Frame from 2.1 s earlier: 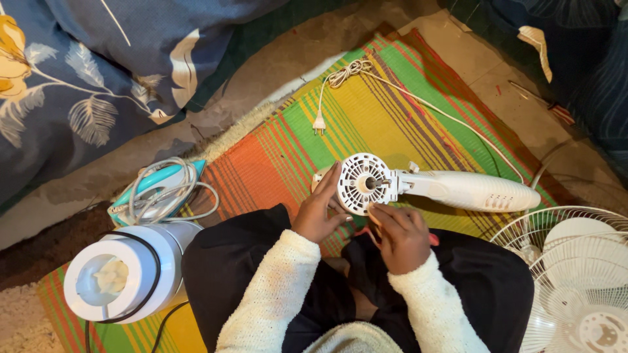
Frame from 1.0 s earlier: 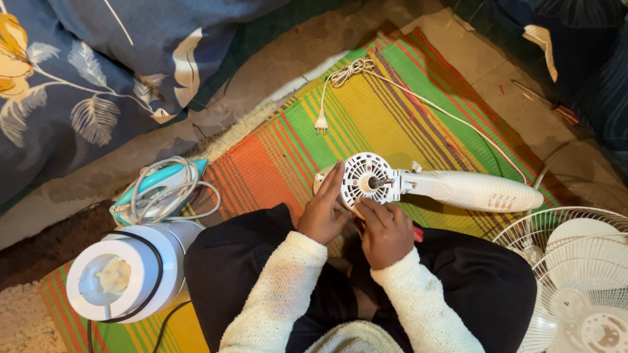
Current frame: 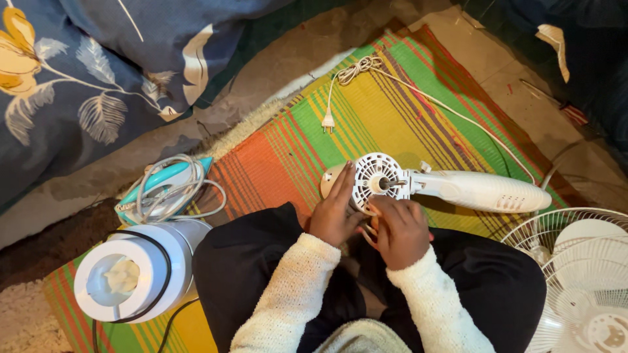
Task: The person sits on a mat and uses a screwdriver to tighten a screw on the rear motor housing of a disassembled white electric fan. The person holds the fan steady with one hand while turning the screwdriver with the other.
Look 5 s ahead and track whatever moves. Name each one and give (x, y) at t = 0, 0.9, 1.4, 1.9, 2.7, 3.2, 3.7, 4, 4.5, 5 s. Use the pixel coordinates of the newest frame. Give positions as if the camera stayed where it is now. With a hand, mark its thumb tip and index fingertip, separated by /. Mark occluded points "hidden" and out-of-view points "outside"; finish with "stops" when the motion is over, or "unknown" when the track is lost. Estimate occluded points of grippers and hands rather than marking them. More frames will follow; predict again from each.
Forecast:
white fan body with motor housing: (437, 184) (435, 187) (435, 188) (440, 188) (449, 185) (453, 187) (449, 186) (447, 186) (450, 187) (452, 189)
red and white patterned cloth: (374, 227) (375, 230) (375, 230) (369, 235) (372, 238) (369, 237) (370, 237) (378, 240) (362, 243) (372, 236)
left hand: (360, 216)/(351, 164) (370, 225)/(357, 166) (366, 224)/(356, 168) (360, 219)/(358, 170) (363, 219)/(363, 177) (359, 220)/(363, 184) (360, 220)/(362, 183) (363, 219)/(363, 182) (364, 209)/(365, 187) (358, 217)/(364, 177)
right hand: (385, 221)/(373, 201) (388, 221)/(378, 200) (390, 220)/(382, 200) (373, 211)/(375, 202) (375, 222)/(380, 210) (369, 222)/(373, 212) (377, 218)/(380, 208) (388, 217)/(393, 211) (364, 228)/(365, 213) (369, 228)/(368, 205)

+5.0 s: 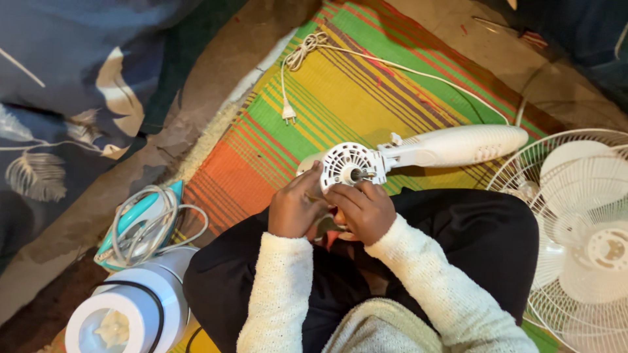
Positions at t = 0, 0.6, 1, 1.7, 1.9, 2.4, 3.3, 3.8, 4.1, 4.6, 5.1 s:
red and white patterned cloth: (339, 222) (383, 204) (393, 211) (403, 198) (404, 199) (415, 205) (414, 193) (418, 194) (422, 198) (382, 209) (380, 200)
left hand: (325, 204)/(320, 164) (324, 202)/(315, 163) (326, 205)/(314, 163) (338, 205)/(317, 159) (338, 205)/(314, 158) (337, 208)/(313, 158) (337, 204)/(315, 155) (337, 204)/(313, 155) (336, 205)/(312, 156) (341, 202)/(314, 154) (342, 202)/(314, 155)
right hand: (336, 213)/(328, 192) (337, 217)/(328, 188) (357, 227)/(341, 211) (362, 207)/(349, 193) (363, 211)/(347, 194) (372, 230)/(355, 203) (368, 207)/(355, 186) (374, 208)/(359, 192) (381, 210)/(361, 196) (376, 190)/(378, 179) (373, 182)/(378, 177)

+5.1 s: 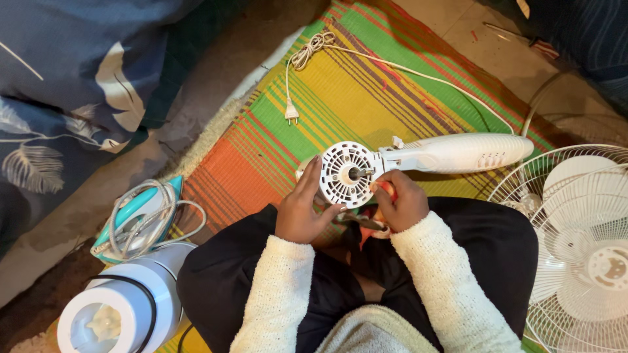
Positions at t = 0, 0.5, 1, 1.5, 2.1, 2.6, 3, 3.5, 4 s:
red and white patterned cloth: (382, 207) (375, 215) (376, 215) (376, 212) (374, 209) (390, 167) (390, 177) (371, 182) (377, 190)
right hand: (376, 188)/(381, 183) (370, 198)/(372, 192) (366, 197)/(373, 188) (372, 193)/(377, 189) (368, 194)/(373, 188) (384, 160)/(394, 153) (386, 166)/(398, 159) (372, 161)/(362, 156) (362, 180)/(348, 166)

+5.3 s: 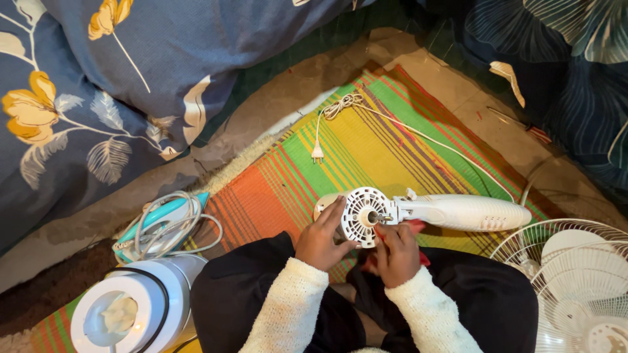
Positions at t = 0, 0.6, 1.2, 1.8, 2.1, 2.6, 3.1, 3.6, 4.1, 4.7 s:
white fan body with motor housing: (425, 209) (419, 201) (425, 204) (440, 204) (443, 206) (442, 208) (437, 203) (443, 205) (436, 206) (443, 207)
red and white patterned cloth: (412, 232) (360, 268) (388, 262) (424, 215) (429, 216) (437, 229) (435, 222) (395, 252) (397, 267) (402, 213)
left hand: (355, 247)/(344, 198) (352, 244)/(343, 198) (356, 242)/(347, 194) (355, 214)/(348, 195) stops
right hand: (378, 239)/(377, 226) (359, 225)/(354, 214) (394, 241)/(384, 226) (376, 192)/(378, 183) (373, 205)/(371, 189) (392, 229)/(378, 201) (395, 227)/(378, 209) (401, 212)/(394, 195) (396, 219)/(391, 212) (397, 202)/(403, 196)

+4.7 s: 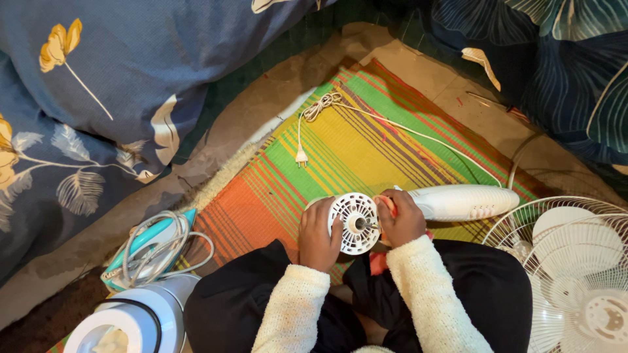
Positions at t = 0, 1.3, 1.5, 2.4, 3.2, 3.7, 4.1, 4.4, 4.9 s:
red and white patterned cloth: (386, 212) (383, 213) (383, 213) (378, 219) (380, 244) (375, 217) (384, 210) (370, 224) (373, 223)
left hand: (338, 219)/(332, 199) (343, 225)/(332, 198) (350, 232)/(334, 198) (363, 247)/(338, 201) stops
right hand: (379, 201)/(385, 194) (368, 205)/(375, 201) (372, 202)/(377, 198) (363, 213)/(368, 208) (361, 228)/(362, 221) (361, 209)/(366, 206) (372, 200)/(379, 197) (356, 224)/(359, 217) (355, 221)/(361, 214)

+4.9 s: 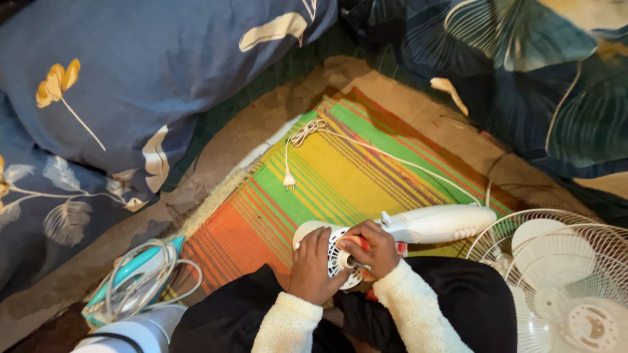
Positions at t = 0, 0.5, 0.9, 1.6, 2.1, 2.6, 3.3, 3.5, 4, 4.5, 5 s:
red and white patterned cloth: (360, 244) (362, 242) (376, 234) (399, 249) (407, 243) (396, 232) (401, 234) (400, 235) (398, 234) (402, 241) (410, 250)
left hand: (349, 270)/(327, 229) (352, 273)/(324, 228) (351, 294)/(333, 232) (344, 284)/(317, 223) (342, 284)/(319, 223) (342, 281)/(319, 223) stops
right hand: (342, 244)/(348, 236) (345, 239)/(352, 232) (365, 225)/(370, 220) (361, 243)/(346, 225) (364, 243)/(347, 233) (348, 219)/(350, 211) (359, 244)/(342, 231) (363, 245)/(345, 234) (352, 238)/(340, 221) (359, 246)/(343, 234) (361, 248)/(353, 238)

